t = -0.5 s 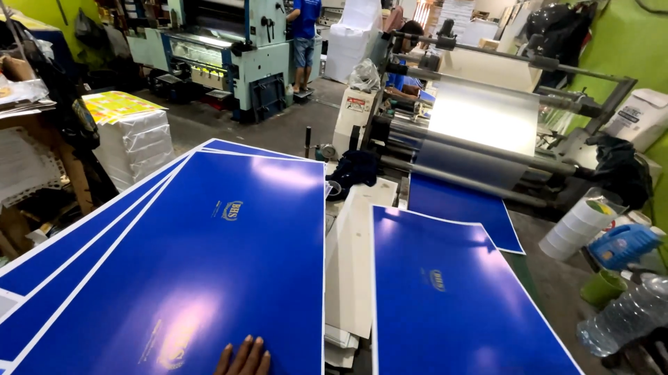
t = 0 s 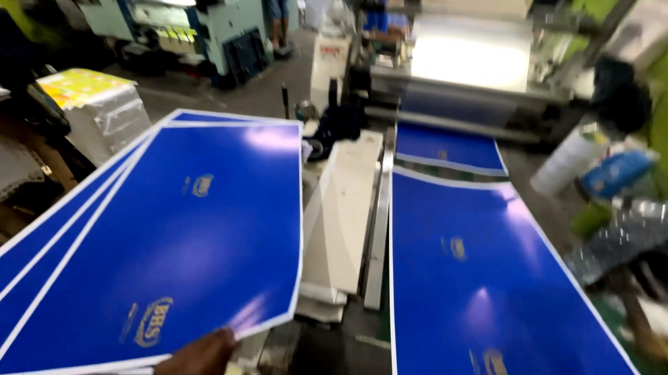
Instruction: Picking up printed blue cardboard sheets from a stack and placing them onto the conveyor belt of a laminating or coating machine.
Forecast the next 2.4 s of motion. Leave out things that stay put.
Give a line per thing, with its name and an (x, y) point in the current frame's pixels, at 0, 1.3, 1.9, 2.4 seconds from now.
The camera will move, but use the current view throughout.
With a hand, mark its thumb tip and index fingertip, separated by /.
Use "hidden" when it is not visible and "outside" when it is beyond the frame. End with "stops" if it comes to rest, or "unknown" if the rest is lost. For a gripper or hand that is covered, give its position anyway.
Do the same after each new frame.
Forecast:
blue printed cardboard sheet: (183, 245) (190, 236) (176, 226) (187, 224)
blue printed cardboard sheet: hidden (248, 325) (299, 242) (278, 130)
left hand: (237, 349)/(236, 342) (211, 317)/(195, 318) (258, 293)/(252, 305) (360, 330)/(353, 300)

